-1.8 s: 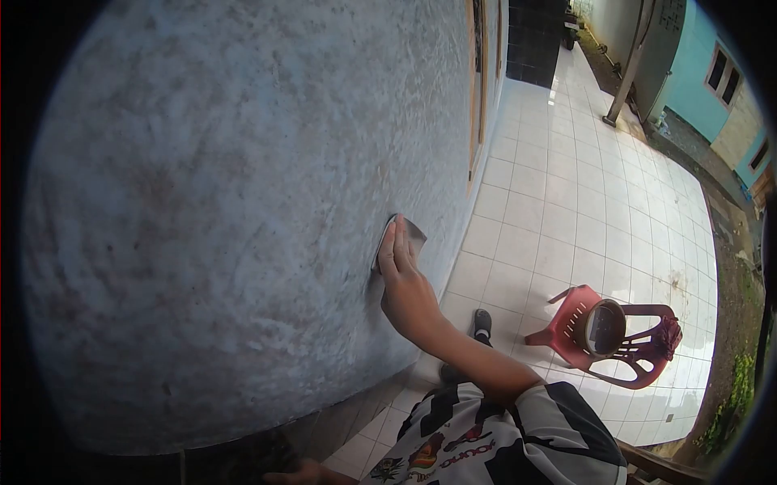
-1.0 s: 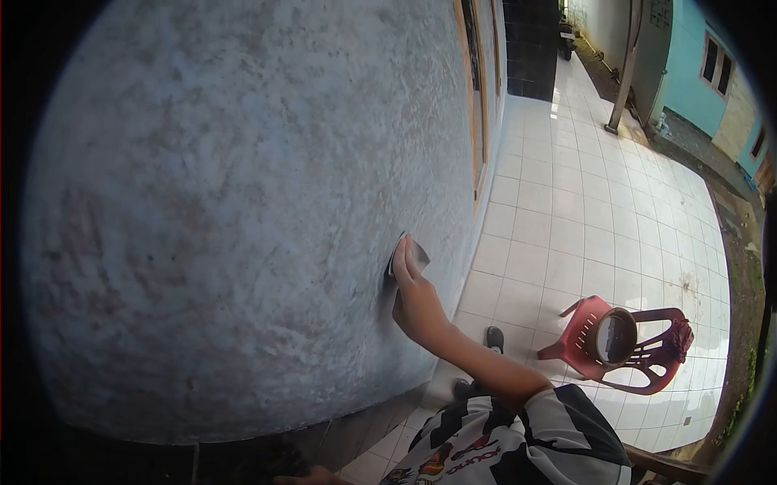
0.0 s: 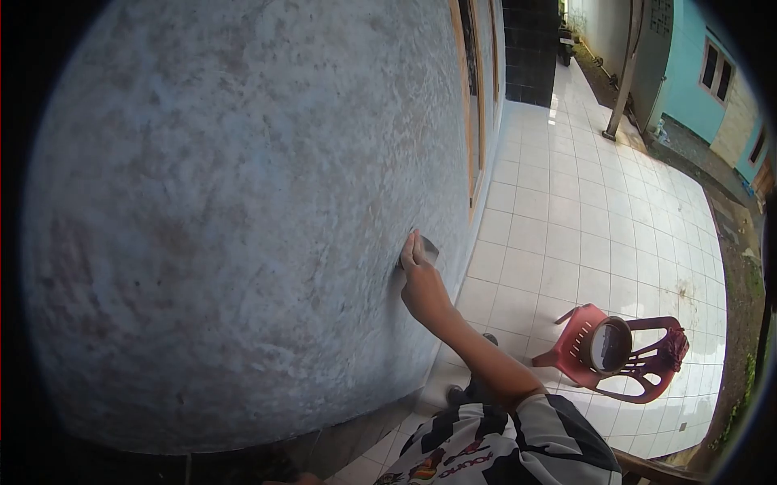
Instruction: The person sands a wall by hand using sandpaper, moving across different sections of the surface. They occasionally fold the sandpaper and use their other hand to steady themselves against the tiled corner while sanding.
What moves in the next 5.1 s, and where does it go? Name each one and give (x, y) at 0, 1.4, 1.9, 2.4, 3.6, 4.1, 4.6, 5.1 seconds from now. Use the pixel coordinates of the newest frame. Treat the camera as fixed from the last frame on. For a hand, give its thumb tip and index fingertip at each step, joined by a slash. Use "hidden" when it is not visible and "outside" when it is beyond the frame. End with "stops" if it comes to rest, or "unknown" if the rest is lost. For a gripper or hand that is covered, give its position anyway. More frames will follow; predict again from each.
folded sheet of sandpaper: (419, 251) (437, 219) (513, 338) (466, 285) (411, 237) (393, 264) (376, 265) (386, 242)
left hand: (222, 470)/(196, 475) outside (497, 329)/(485, 304) (484, 291)/(470, 269) (418, 233)/(395, 249) (403, 261)/(378, 268) (390, 261)/(362, 281) (403, 245)/(384, 279)
right hand: (417, 279)/(413, 237) (434, 243)/(430, 209) (520, 333)/(501, 328) (494, 258)/(490, 234) (445, 83)/(439, 66) stops

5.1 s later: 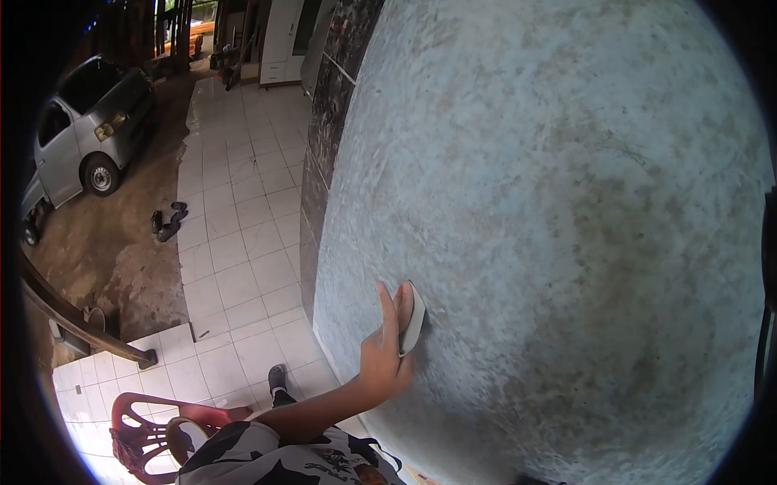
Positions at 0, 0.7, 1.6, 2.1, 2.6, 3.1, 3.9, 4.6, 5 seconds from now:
folded sheet of sandpaper: (412, 318) (410, 316) (407, 316) (411, 326) (407, 311) (406, 317) (409, 267) (336, 325) (307, 322)
left hand: (403, 338)/(379, 283) (398, 335)/(387, 282) (392, 345)/(394, 288) (396, 348)/(401, 293) (395, 331)/(398, 280) (394, 342)/(404, 289) (395, 280)/(401, 228) (317, 342)/(339, 334) (298, 316)/(306, 310)
right hand: outside/(567, 484) outside outside outside outside outside outside (328, 329)/(345, 316) (301, 341)/(317, 338)

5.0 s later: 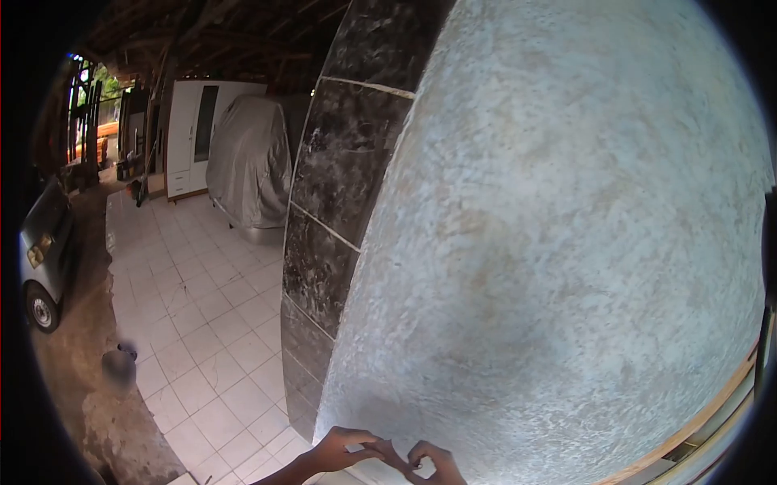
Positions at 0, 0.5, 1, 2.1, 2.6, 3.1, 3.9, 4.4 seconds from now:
folded sheet of sandpaper: (391, 455) (414, 468) (482, 434) outside outside outside outside outside
left hand: (377, 454)/(380, 446) (395, 464)/(400, 458) (374, 361)/(379, 333) (336, 336)/(326, 274) (336, 338)/(326, 274) (336, 335)/(325, 272) (334, 336)/(327, 278) (335, 338)/(327, 279)
right hand: (401, 470)/(410, 461) (418, 475)/(419, 466) (481, 428)/(496, 416) outside (614, 0)/outside (628, 13)/outside (628, 29)/outside (619, 15)/outside

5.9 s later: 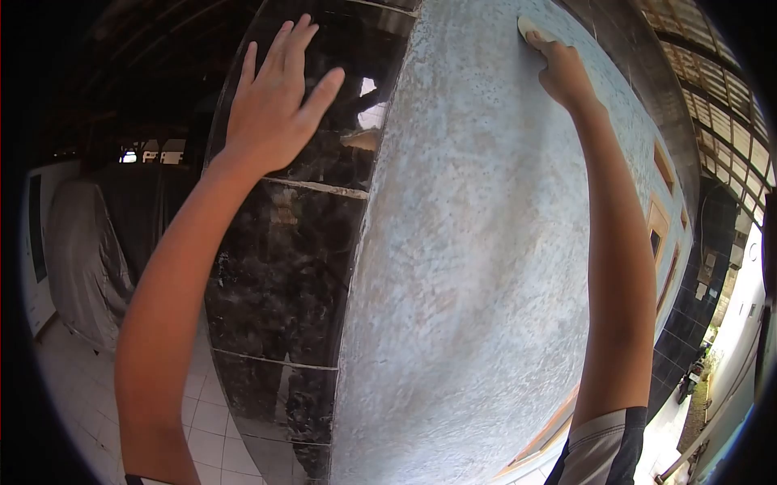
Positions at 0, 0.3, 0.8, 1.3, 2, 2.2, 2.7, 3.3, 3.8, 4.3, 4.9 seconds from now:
folded sheet of sandpaper: (533, 33) (532, 33) (532, 32) (524, 41) (528, 42) (530, 37) (525, 36) (530, 37) (525, 49) (521, 55) (538, 49)
right hand: (555, 71)/(529, 38) (555, 65)/(530, 31) (549, 62)/(526, 33) (545, 70)/(524, 43) (542, 67)/(524, 43) (545, 63)/(532, 39) (536, 61)/(523, 36) (545, 66)/(526, 36) (541, 78)/(525, 45) (532, 82)/(515, 54) (547, 79)/(541, 47)

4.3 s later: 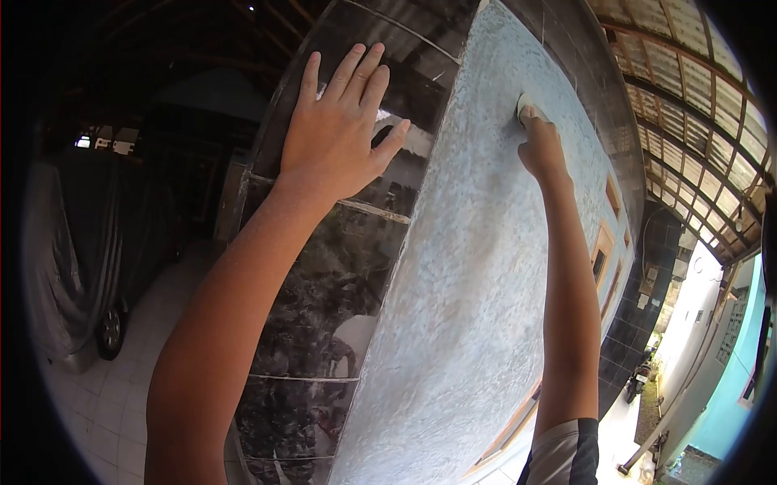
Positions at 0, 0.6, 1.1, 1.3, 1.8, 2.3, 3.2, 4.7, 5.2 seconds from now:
folded sheet of sandpaper: (527, 110) (537, 105) (530, 131) (546, 128) (535, 129) (531, 98) (530, 75) (534, 54) (535, 51)
right hand: (531, 135)/(522, 108) (540, 131)/(540, 103) (523, 151)/(530, 124) (537, 148)/(545, 122) (531, 151)/(536, 121) (532, 120)/(530, 95) (537, 102)/(530, 73) (549, 83)/(529, 50) (547, 77)/(528, 46)

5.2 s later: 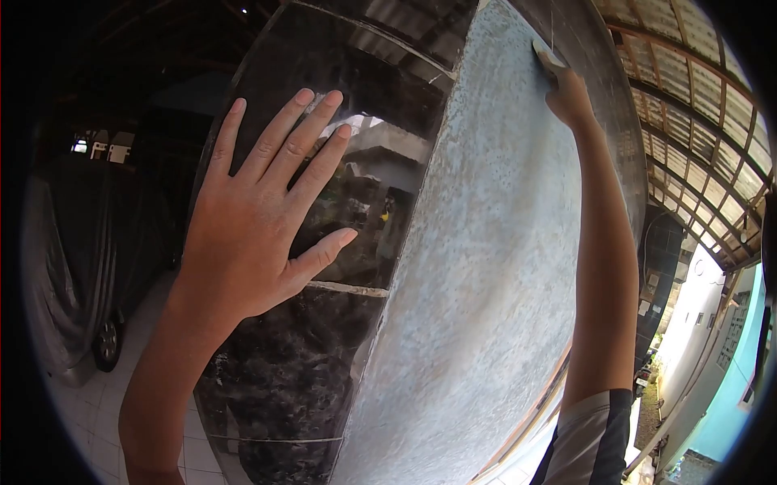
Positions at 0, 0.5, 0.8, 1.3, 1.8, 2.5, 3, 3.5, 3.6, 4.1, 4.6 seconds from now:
folded sheet of sandpaper: (545, 58) (545, 58) (542, 73) (543, 67) (543, 68) (547, 62) (546, 64) (550, 74) (546, 89) stops
right hand: (560, 90)/(538, 52) (562, 88)/(544, 58) (555, 98)/(535, 66) (558, 100)/(536, 62) (551, 90)/(536, 65) (556, 91)/(542, 55) (556, 99)/(540, 59) (554, 106)/(546, 69) (552, 128)/(540, 83) (545, 121)/(537, 80) (545, 126)/(534, 80)

